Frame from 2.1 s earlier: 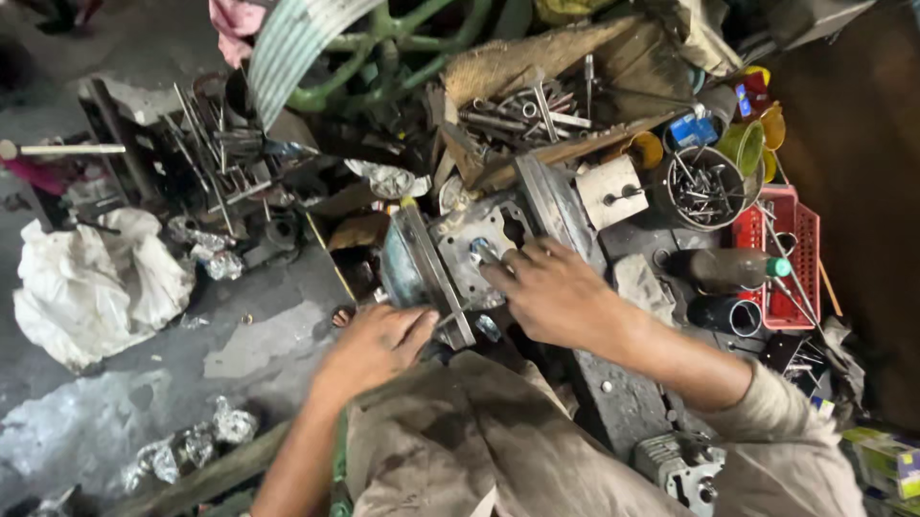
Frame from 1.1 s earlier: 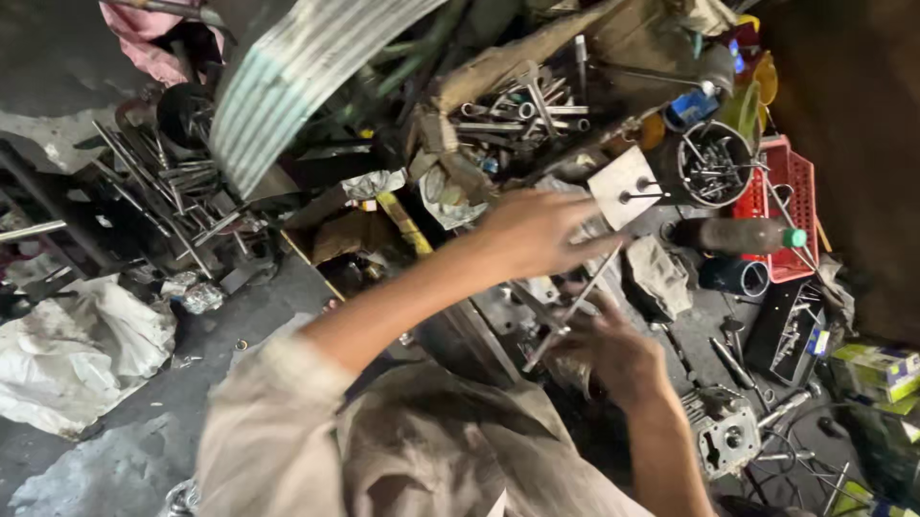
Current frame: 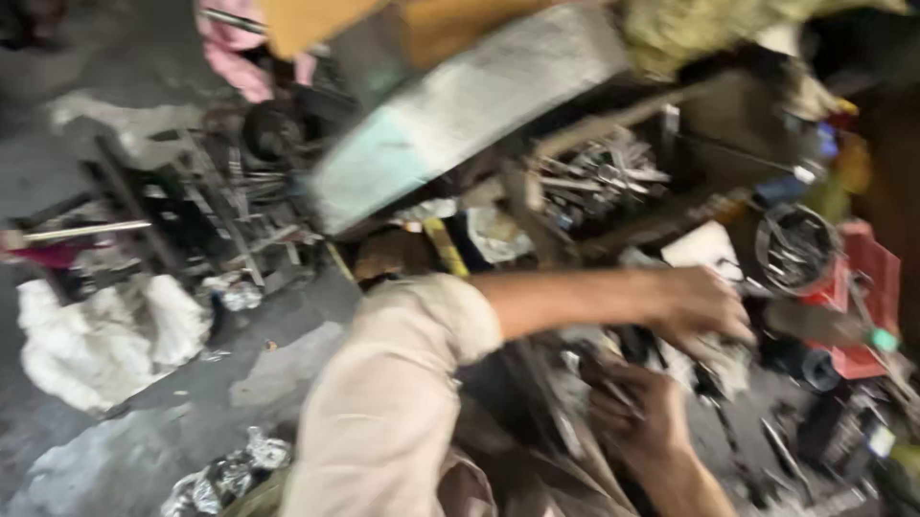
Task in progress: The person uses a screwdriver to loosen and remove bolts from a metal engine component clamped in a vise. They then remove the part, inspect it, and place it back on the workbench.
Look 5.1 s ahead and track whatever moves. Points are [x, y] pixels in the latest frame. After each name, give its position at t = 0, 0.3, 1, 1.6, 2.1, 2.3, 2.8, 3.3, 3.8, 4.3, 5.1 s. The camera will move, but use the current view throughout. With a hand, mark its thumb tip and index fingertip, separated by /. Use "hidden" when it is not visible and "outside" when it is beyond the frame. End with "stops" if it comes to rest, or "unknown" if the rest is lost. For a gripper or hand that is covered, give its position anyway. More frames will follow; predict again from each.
metal T-handle tool with blue collar: [615, 391] [582, 377] [602, 377] [594, 382] [555, 355] [586, 358] [578, 359] [561, 367] [577, 370] [613, 386] [555, 359]
left hand: [734, 362]/[762, 334] [597, 402]/[550, 378] [582, 380]/[590, 367] [612, 402]/[559, 362] [513, 447]/[488, 394] [546, 429]/[516, 360] [693, 331]/[697, 286] [520, 472]/[508, 451] [514, 444]/[508, 427] [642, 365]/[642, 277] [507, 457]/[492, 436]
right hand: [617, 363]/[600, 354] [687, 392]/[687, 337] [618, 427]/[610, 392] [706, 396]/[709, 379] [574, 408]/[547, 358] [598, 427]/[599, 392] [620, 367]/[594, 358] [589, 418]/[553, 369] [595, 443]/[565, 367] [602, 405]/[598, 368] [581, 418]/[548, 363]

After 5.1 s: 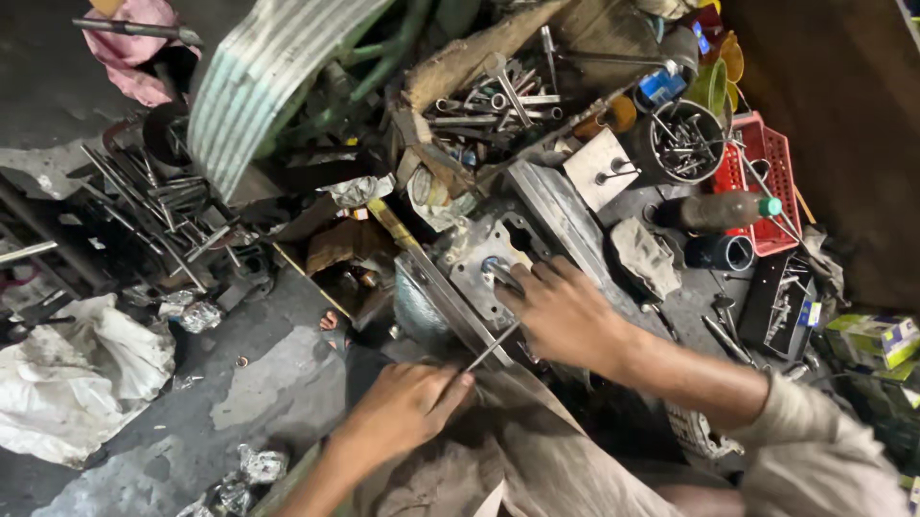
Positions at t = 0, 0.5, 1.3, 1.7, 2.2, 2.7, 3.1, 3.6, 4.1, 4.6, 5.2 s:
metal T-handle tool with blue collar: [507, 281] [549, 294] [529, 298] [528, 298] [535, 316] [510, 296] [536, 295] [537, 308] [509, 302] [537, 322] [518, 321]
left hand: [474, 377]/[460, 363] [555, 253]/[525, 183] [508, 348]/[495, 349] [501, 377]/[479, 327] [642, 290]/[652, 266] [481, 384]/[461, 402] [484, 339]/[487, 315] [631, 257]/[647, 214] [473, 383]/[463, 383] [544, 295]/[519, 281] [531, 313]/[503, 316]
right hand: [538, 331]/[500, 284] [554, 309]/[548, 283] [584, 341]/[554, 304] [555, 361]/[554, 331] [544, 297]/[527, 292] [548, 348]/[515, 307] [563, 355]/[538, 307] [551, 301]/[533, 290] [539, 346]/[508, 311] [550, 340]/[536, 309] [610, 330]/[605, 292]

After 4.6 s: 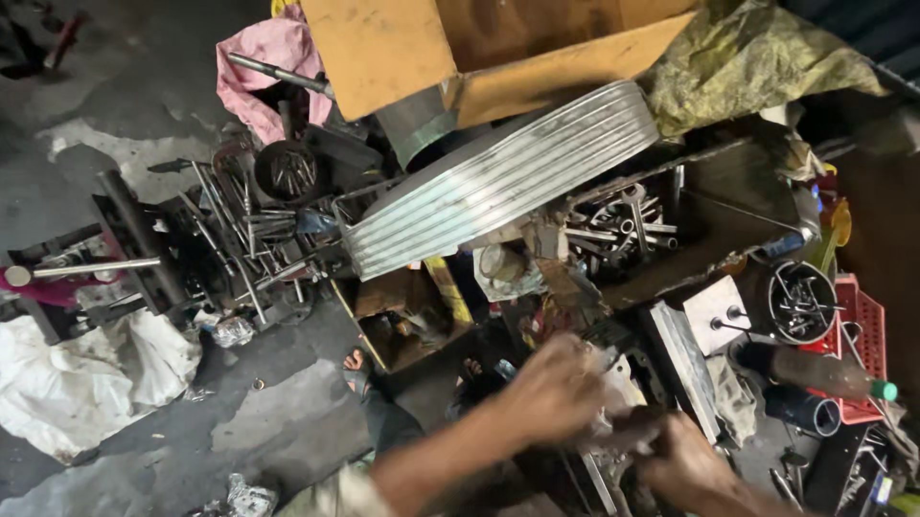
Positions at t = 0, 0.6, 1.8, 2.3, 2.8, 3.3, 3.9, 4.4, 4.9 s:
metal T-handle tool with blue collar: [624, 434] [613, 435] [594, 422] [572, 405] [630, 435] [604, 435] [598, 414] [593, 431] [578, 400]
left hand: [640, 409]/[614, 389] [631, 431]/[593, 424] [710, 393]/[666, 349] [530, 494]/[511, 503] [709, 401]/[711, 324] [615, 461]/[569, 454] [548, 486]/[541, 441] [708, 395]/[711, 344] [529, 488]/[517, 483]
right hand: [632, 452]/[614, 412] [720, 465]/[715, 420] [661, 449]/[650, 423] [608, 460]/[558, 401] [628, 417]/[618, 413] [712, 465]/[731, 415] [613, 483]/[599, 445] [629, 437]/[598, 409] [619, 449]/[580, 395]

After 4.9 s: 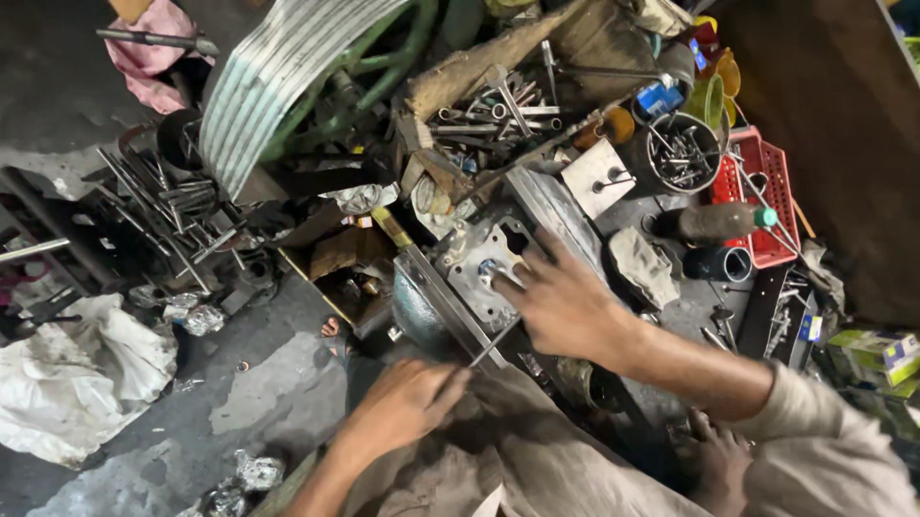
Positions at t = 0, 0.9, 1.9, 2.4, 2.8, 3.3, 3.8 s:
metal T-handle tool with blue collar: [503, 281] [524, 298] [550, 301] [528, 302] [504, 287] [562, 319] [522, 298]
left hand: [465, 368]/[458, 371] [618, 263]/[612, 226] [553, 262]/[531, 180] [559, 277]/[508, 286] [473, 373]/[469, 361] [626, 253]/[619, 195] [541, 330]/[512, 326]
right hand: [546, 319]/[503, 275] [554, 297]/[539, 304] [556, 314]/[557, 312] [603, 298]/[595, 283] [539, 329]/[502, 283] [565, 305]/[563, 306] [619, 308]/[622, 281]

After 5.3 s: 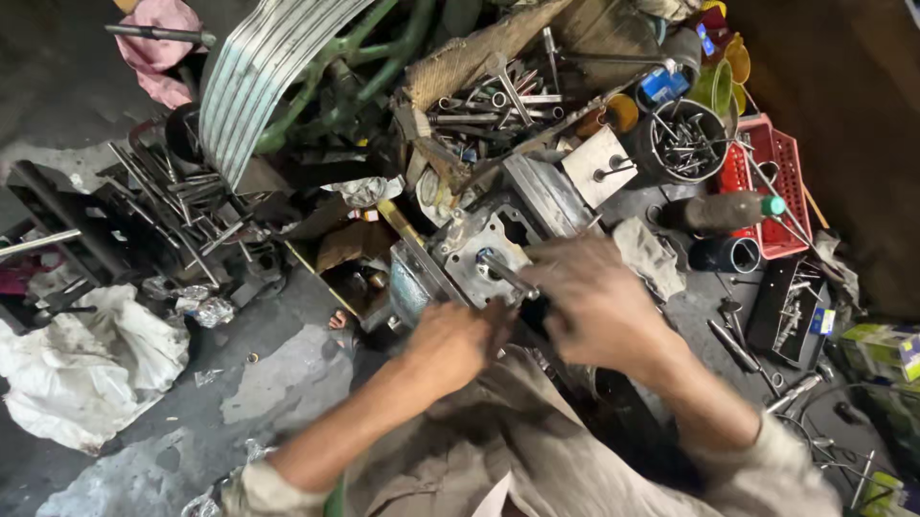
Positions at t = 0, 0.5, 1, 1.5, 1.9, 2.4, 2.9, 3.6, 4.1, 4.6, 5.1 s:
metal T-handle tool with blue collar: [509, 277] [536, 269] [528, 282] [504, 272] [528, 276] [522, 268] [496, 274] [530, 289] [629, 350] [338, 360] [307, 356]
dirty grey rag: [648, 257] [648, 257] [648, 257] [648, 257] [648, 257] [648, 257] [648, 257] [648, 257] [648, 257] [641, 268] [674, 311]
left hand: [509, 327]/[498, 308] [502, 342]/[477, 285] [640, 249]/[653, 211] [466, 353]/[456, 352] [513, 312]/[492, 240] [588, 207]/[561, 188] [464, 359]/[450, 328] [627, 300]/[649, 259] [520, 386]/[529, 330] [353, 375]/[353, 346] [323, 374]/[321, 346]
right hand: [569, 317]/[536, 275] [559, 331]/[555, 305] [552, 282]/[529, 271] [534, 318]/[503, 278] [551, 325]/[535, 295] [575, 276]/[554, 260] [523, 311]/[497, 279] [552, 269]/[537, 267] [585, 401]/[582, 384] [642, 289]/[669, 261] [729, 297]/[727, 286]

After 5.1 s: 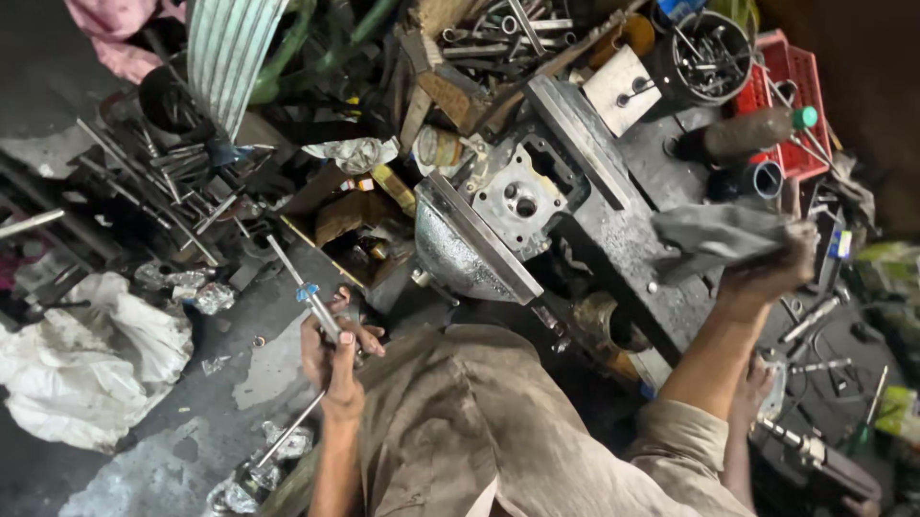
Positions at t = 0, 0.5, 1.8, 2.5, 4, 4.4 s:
metal T-handle tool with blue collar: [325, 317] [339, 308] [402, 405] [424, 448] [476, 366] [433, 455]
dirty grey rag: [714, 237] [543, 198] [450, 364] [436, 425] [498, 365] [490, 429]
left hand: [345, 334]/[339, 306] [357, 330]/[355, 302] [402, 408]/[405, 377] [418, 463]/[435, 410] [505, 351]/[507, 267] [450, 427]/[467, 467]
right hand: [778, 213]/[774, 202] [558, 236]/[527, 201] [489, 403]/[447, 366] [467, 422]/[438, 398] [485, 377]/[495, 358] [422, 490]/[413, 459]

